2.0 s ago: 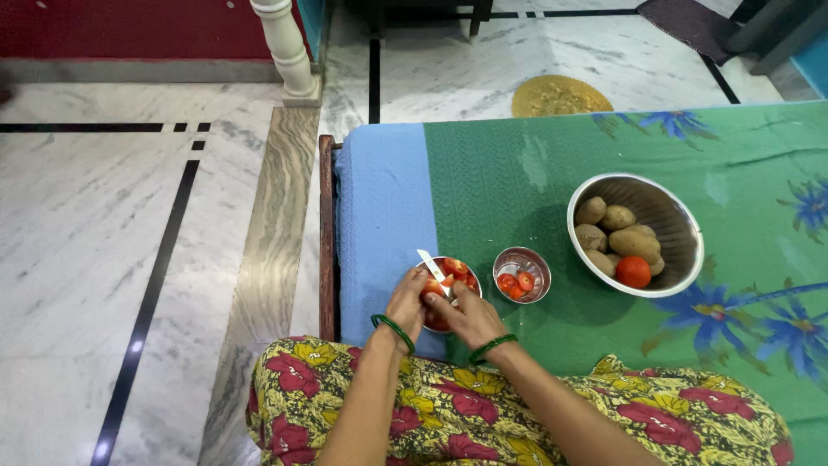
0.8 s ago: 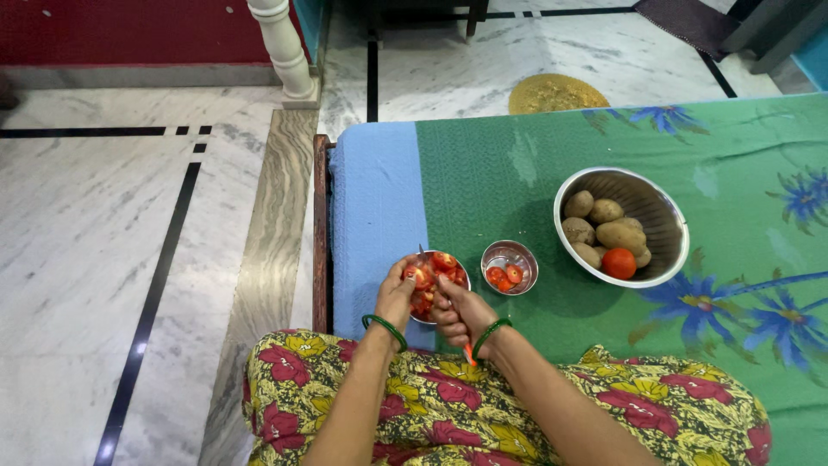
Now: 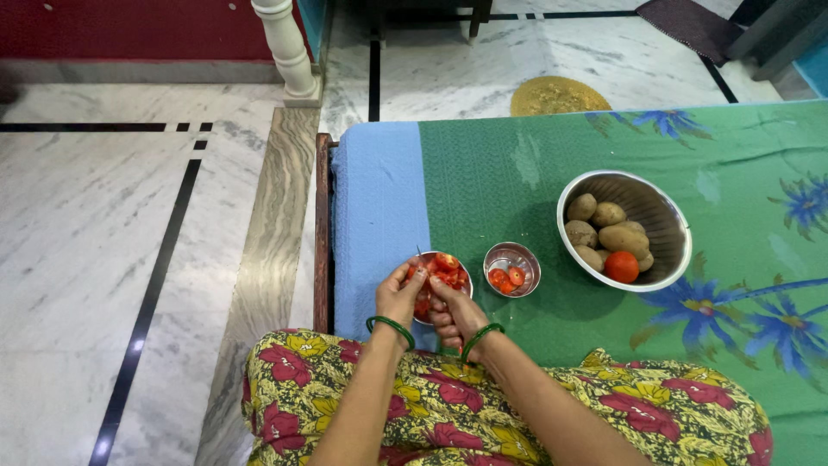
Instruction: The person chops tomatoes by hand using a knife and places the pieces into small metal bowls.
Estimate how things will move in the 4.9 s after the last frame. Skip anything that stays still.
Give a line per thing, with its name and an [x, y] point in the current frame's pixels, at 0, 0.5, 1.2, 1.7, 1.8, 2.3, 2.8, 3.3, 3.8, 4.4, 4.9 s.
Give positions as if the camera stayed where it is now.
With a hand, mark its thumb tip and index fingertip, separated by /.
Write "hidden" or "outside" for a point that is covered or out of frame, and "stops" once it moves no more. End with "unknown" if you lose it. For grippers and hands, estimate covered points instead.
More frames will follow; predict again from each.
right hand: [435, 276]/[443, 308] [431, 283]/[442, 304] [443, 274]/[443, 308] [426, 287]/[426, 300] [425, 286]/[420, 301] [443, 274]/[446, 308] [426, 285]/[442, 290] [438, 277]/[445, 309] [439, 276]/[448, 308] [433, 280]/[437, 312] [422, 285]/[437, 306]

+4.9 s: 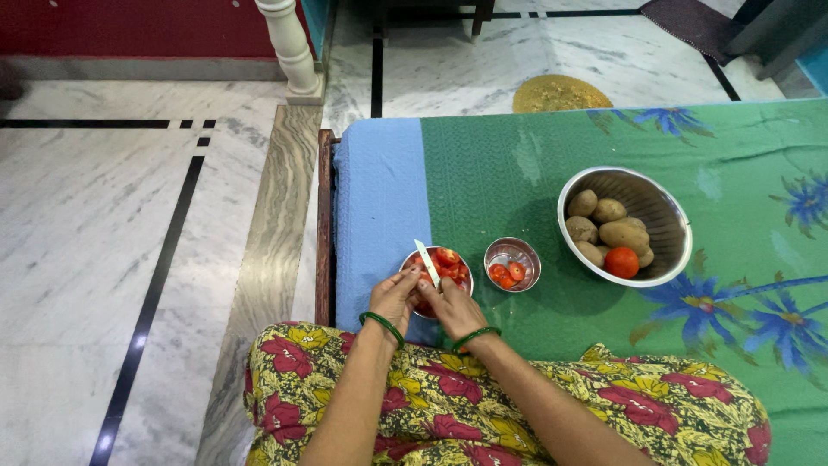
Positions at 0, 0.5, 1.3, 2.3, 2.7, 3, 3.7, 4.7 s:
left hand: [416, 272]/[421, 267] [421, 268]/[423, 263] [420, 268]/[427, 268] [424, 285]/[418, 269] [421, 287]/[414, 272] [424, 285]/[420, 270] [426, 285]/[423, 264] [416, 276]/[420, 269]
right hand: [422, 279]/[437, 300] [432, 278]/[439, 308] [429, 279]/[425, 307] [431, 275]/[439, 307] [434, 274]/[443, 303] [427, 275]/[422, 308] [439, 270]/[441, 301] [421, 287]/[442, 280]

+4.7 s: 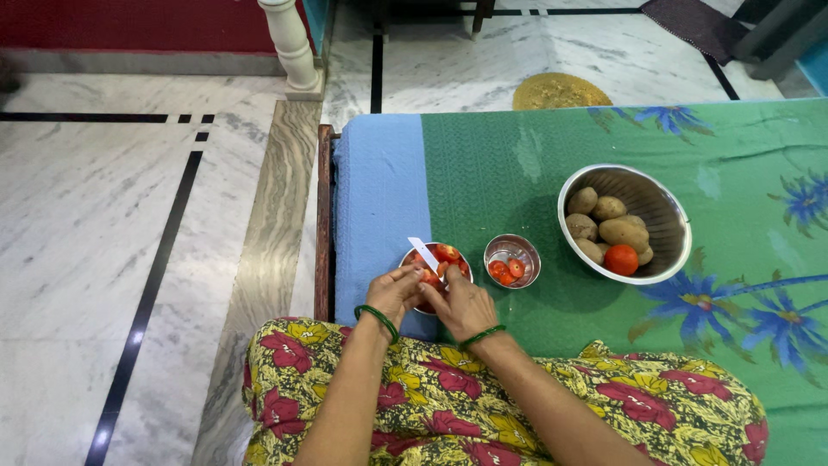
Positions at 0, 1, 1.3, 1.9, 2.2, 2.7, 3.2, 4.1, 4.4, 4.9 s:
small knife with orange handle: [441, 276] [441, 275] [435, 274] [430, 277] [439, 285] stops
right hand: [424, 285]/[445, 279] [420, 284]/[447, 287] [419, 283]/[444, 285] [425, 272]/[435, 302] [438, 267]/[450, 298] [433, 266]/[444, 296] [431, 269]/[444, 300] [428, 269]/[444, 300] [424, 270]/[439, 299] [432, 268]/[442, 300]

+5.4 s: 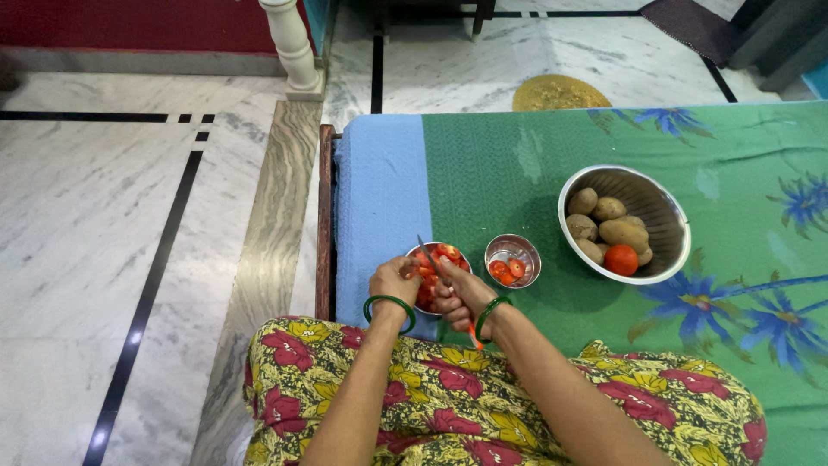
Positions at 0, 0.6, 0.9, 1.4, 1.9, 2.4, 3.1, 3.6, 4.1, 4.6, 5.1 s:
small knife with orange handle: [446, 283] [458, 269] [470, 252] [462, 249] [462, 249] [454, 271] [440, 278] [449, 278] [441, 273] [448, 275] [439, 281]
tomato chunk with pale core: [449, 251] [449, 251] [449, 251] [449, 253] [438, 261] [431, 271] [433, 269] [430, 268] stops
left hand: [418, 276]/[413, 262] [426, 279]/[426, 264] [423, 275]/[424, 265] [430, 283]/[425, 258] [426, 264]/[430, 249] [425, 269]/[434, 260] [424, 269]/[432, 255] [419, 264]/[429, 256] [426, 262]/[426, 253] stops
right hand: [444, 257]/[453, 291] [443, 276]/[450, 265] [458, 262]/[464, 252] [449, 261]/[457, 242] [442, 271]/[461, 253] [431, 289]/[451, 258] [438, 270]/[443, 300] [428, 278]/[449, 283] [442, 265]/[434, 287] [430, 277]/[447, 280] [436, 266]/[443, 295]

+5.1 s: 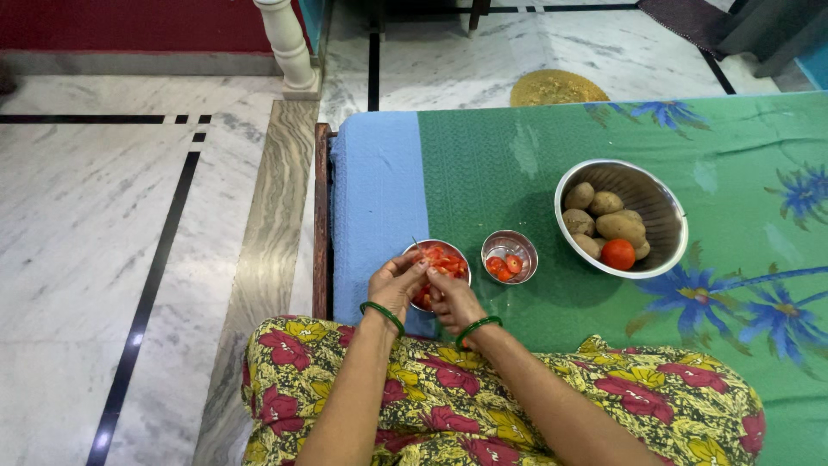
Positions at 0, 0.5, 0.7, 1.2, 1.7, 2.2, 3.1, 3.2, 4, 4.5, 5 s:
right hand: [432, 267]/[439, 296] [424, 279]/[436, 285] [423, 281]/[439, 283] [431, 268]/[443, 288] [434, 267]/[440, 293] [431, 268]/[430, 284] [431, 272]/[428, 289] [431, 273]/[430, 285] [438, 265]/[446, 291] stops

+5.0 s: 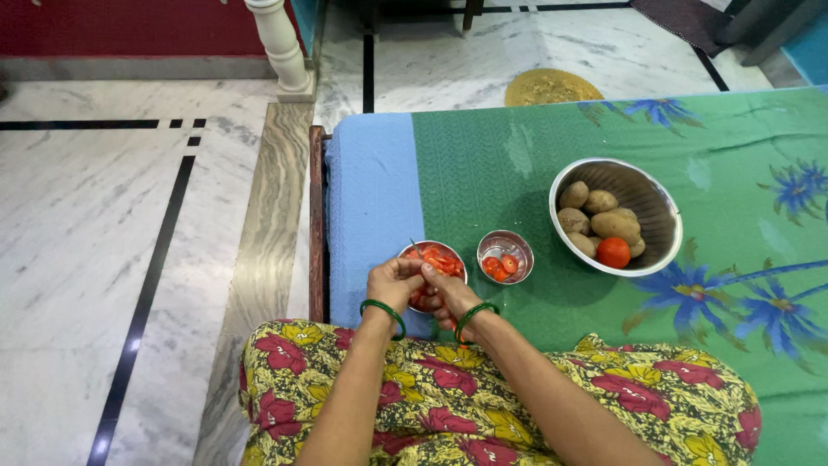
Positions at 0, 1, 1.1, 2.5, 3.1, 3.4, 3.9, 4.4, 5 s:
small knife with orange handle: [433, 286] [431, 287] [431, 287] [629, 242] [473, 251] [446, 271] [444, 260] [437, 265] [453, 282]
whole red tomato: [613, 252] [613, 252] [613, 252] [612, 250] [426, 264] [418, 269] [423, 269] [425, 263] [425, 258]
left hand: [424, 275]/[421, 266] [422, 273]/[414, 266] [422, 272]/[414, 266] [420, 265]/[418, 257] [419, 253]/[430, 247] [413, 259]/[424, 250] [412, 253]/[431, 257] [420, 249]/[426, 247] [433, 257]/[427, 234]
right hand: [427, 263]/[425, 296] [426, 263]/[434, 295] [427, 264]/[438, 296] [603, 253]/[633, 240] [445, 268]/[468, 244] [418, 289]/[443, 263] [412, 288]/[445, 257] [427, 268]/[445, 285] [450, 259]/[459, 292]

